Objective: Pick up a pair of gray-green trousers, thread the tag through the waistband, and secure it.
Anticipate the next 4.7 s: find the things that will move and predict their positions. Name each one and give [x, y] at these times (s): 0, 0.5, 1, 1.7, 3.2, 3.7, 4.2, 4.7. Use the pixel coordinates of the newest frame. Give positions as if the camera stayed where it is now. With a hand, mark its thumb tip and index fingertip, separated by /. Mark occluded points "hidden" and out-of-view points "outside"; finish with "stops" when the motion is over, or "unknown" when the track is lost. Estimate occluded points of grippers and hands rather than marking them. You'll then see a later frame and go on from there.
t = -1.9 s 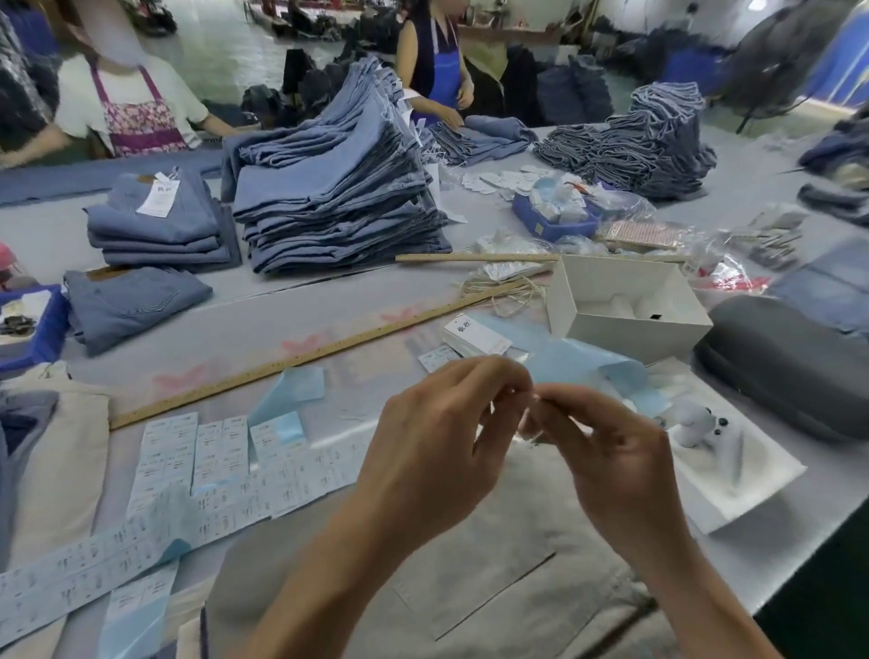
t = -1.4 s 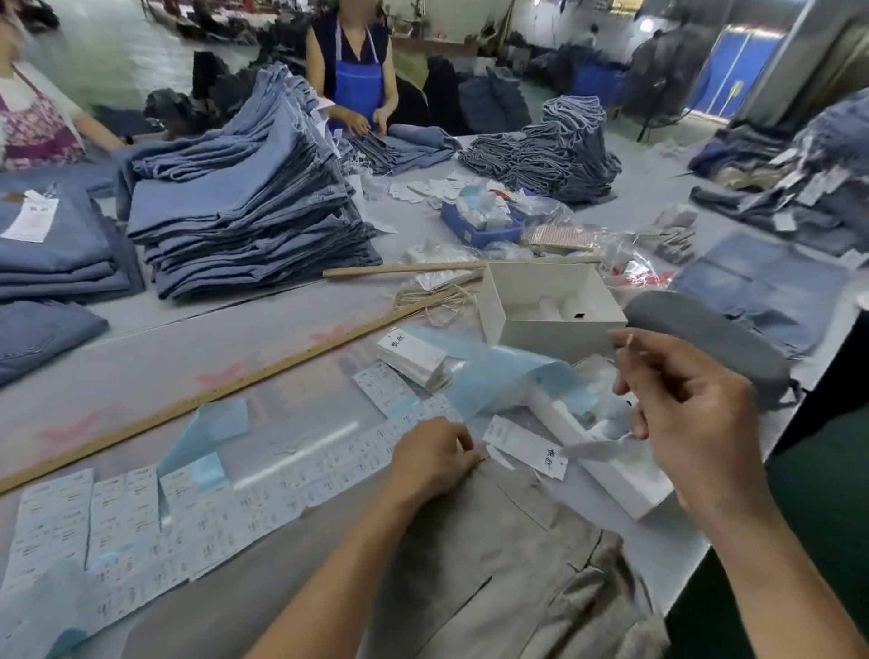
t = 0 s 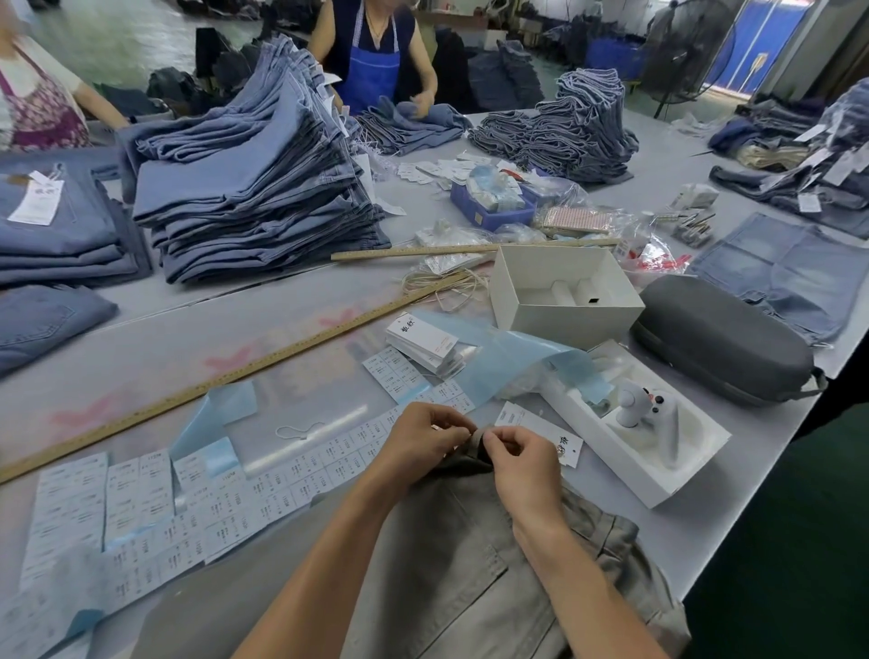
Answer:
white hang tag: hidden hidden [504, 459] [494, 457] [516, 480] [517, 481] [502, 452] hidden
left hand: [466, 432]/[481, 432] [475, 431]/[476, 433] [363, 391]/[370, 395] [431, 391]/[432, 391] [499, 455]/[492, 418] [505, 458]/[495, 422] [473, 470]/[473, 462] outside
right hand: [486, 433]/[478, 439] [487, 439]/[478, 442] [502, 469]/[501, 422] [492, 453]/[484, 439] [507, 442]/[503, 443] [505, 446]/[501, 450] [503, 455]/[497, 429] [193, 594]/[160, 592]

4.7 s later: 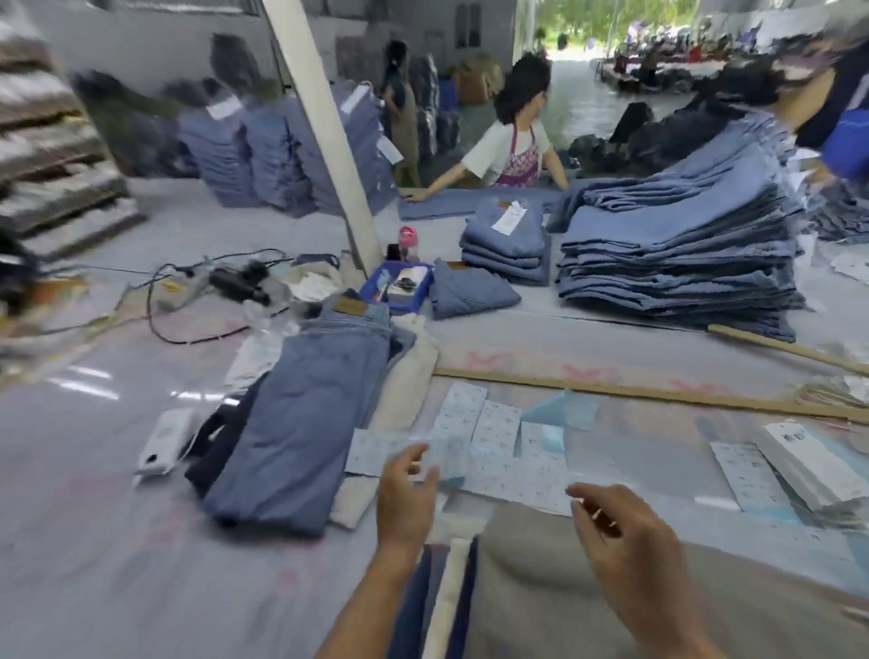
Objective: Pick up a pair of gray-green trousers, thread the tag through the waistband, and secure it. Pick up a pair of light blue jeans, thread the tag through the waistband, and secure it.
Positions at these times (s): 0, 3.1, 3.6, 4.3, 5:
light blue jeans: [301, 414] outside outside outside outside
left hand: [431, 469]/[425, 449] [519, 610]/[452, 555] outside [848, 567]/[825, 533] outside
right hand: [571, 516]/[562, 497] outside outside outside outside

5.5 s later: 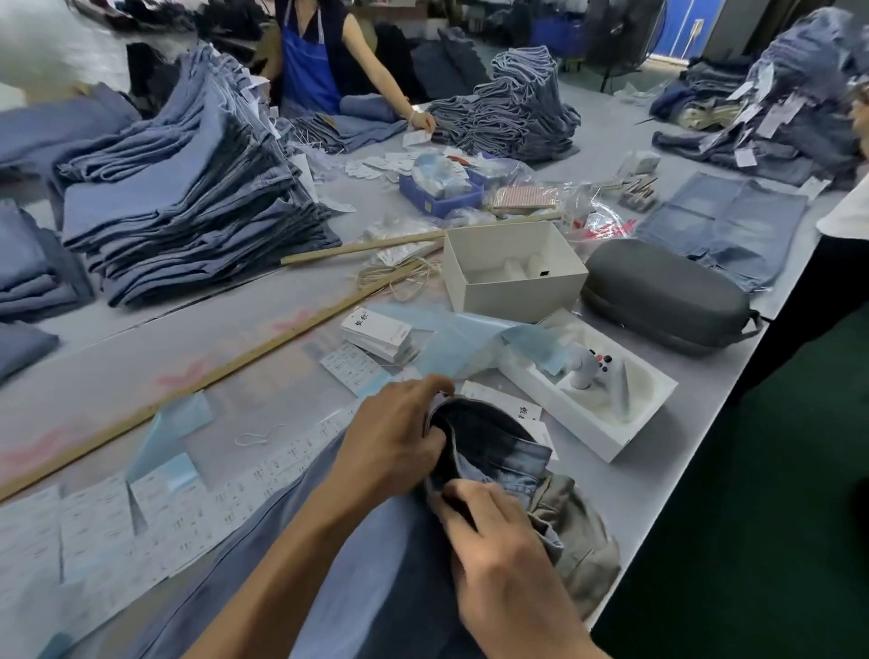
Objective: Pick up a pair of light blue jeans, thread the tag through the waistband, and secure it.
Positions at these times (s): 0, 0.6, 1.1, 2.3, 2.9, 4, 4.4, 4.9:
light blue jeans: [387, 571] [394, 587] [376, 628] [405, 655] outside [382, 607] stops
left hand: [436, 420]/[453, 383] [375, 401]/[399, 371] [456, 424]/[444, 399] [456, 411]/[468, 397] [468, 436]/[480, 407] [327, 462]/[336, 458] outside/[1, 608] outside
right hand: [460, 527]/[439, 496] [444, 439]/[441, 398] [477, 471]/[474, 493] [475, 455]/[468, 444] [481, 447]/[475, 445] [374, 464]/[379, 422] [253, 436]/[268, 422] [57, 495]/[48, 501]

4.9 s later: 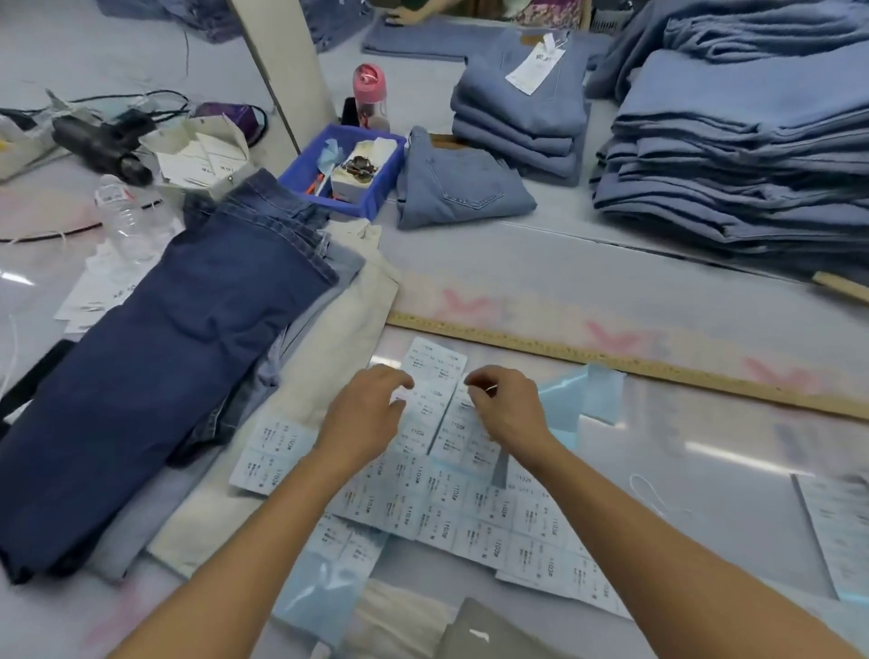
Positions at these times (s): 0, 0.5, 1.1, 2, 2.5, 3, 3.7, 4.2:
small white sticker label: [360, 550] [360, 550] [360, 550] [361, 553] [362, 555] [373, 544] [755, 496] outside
left hand: [400, 398]/[411, 382] [428, 376]/[425, 334] [362, 398]/[365, 382] [338, 602]/[319, 562] [337, 593]/[322, 558] [330, 598]/[319, 559] [300, 570]/[288, 527] outside
right hand: [475, 385]/[463, 380] [457, 358]/[459, 354] [413, 385]/[405, 370] [352, 586]/[350, 560] [359, 582]/[363, 571] [389, 532]/[385, 537] [821, 519]/[793, 497] outside

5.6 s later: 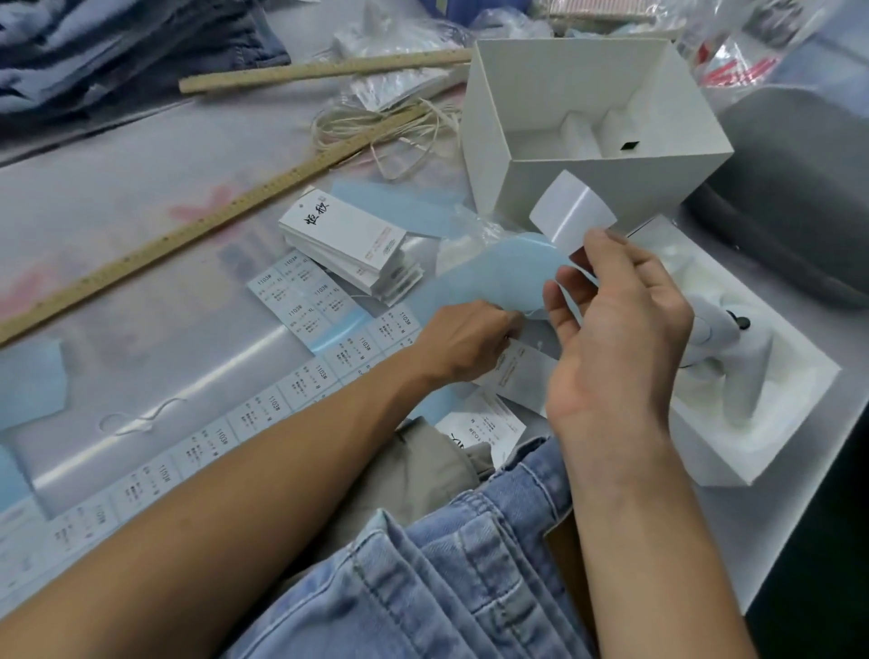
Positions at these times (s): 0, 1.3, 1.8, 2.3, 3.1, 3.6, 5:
white hang tag: [523, 375] [521, 382] [518, 380] [511, 351] [229, 331] [182, 318] outside
small white sticker label: [572, 212] [557, 215] [548, 215] [549, 212] [337, 271] [193, 312] outside
left hand: [502, 333]/[511, 332] [521, 365]/[524, 355] [511, 351]/[506, 356] [506, 317]/[519, 315] [202, 379]/[205, 346] [188, 374]/[181, 335] outside
right hand: [586, 235]/[587, 238] [570, 240]/[572, 243] [564, 241]/[566, 243] [571, 238]/[570, 243] [274, 261]/[282, 261] [228, 340]/[234, 344] [147, 402]/[149, 392]

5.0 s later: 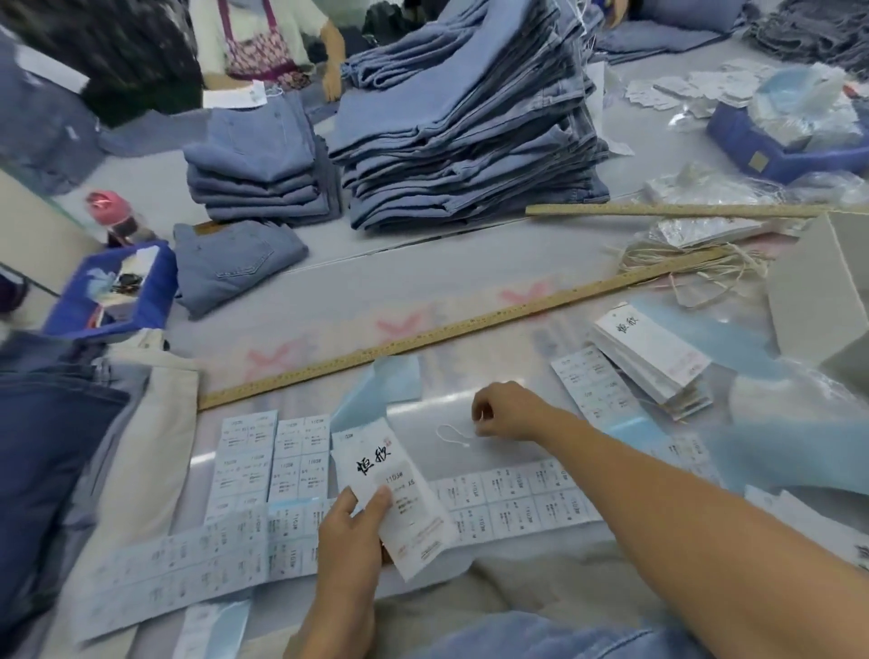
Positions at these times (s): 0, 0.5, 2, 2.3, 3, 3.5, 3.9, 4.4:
white hang tag: [394, 496] [407, 507] outside outside outside outside outside outside
white string loop: [456, 436] [456, 434] outside outside outside outside outside outside
small white sticker label: [398, 486] [408, 497] outside outside outside outside hidden hidden
left hand: [383, 489]/[388, 477] [396, 508]/[395, 489] outside outside outside outside outside outside
right hand: [479, 427]/[478, 420] [487, 413]/[483, 419] outside outside outside outside outside outside

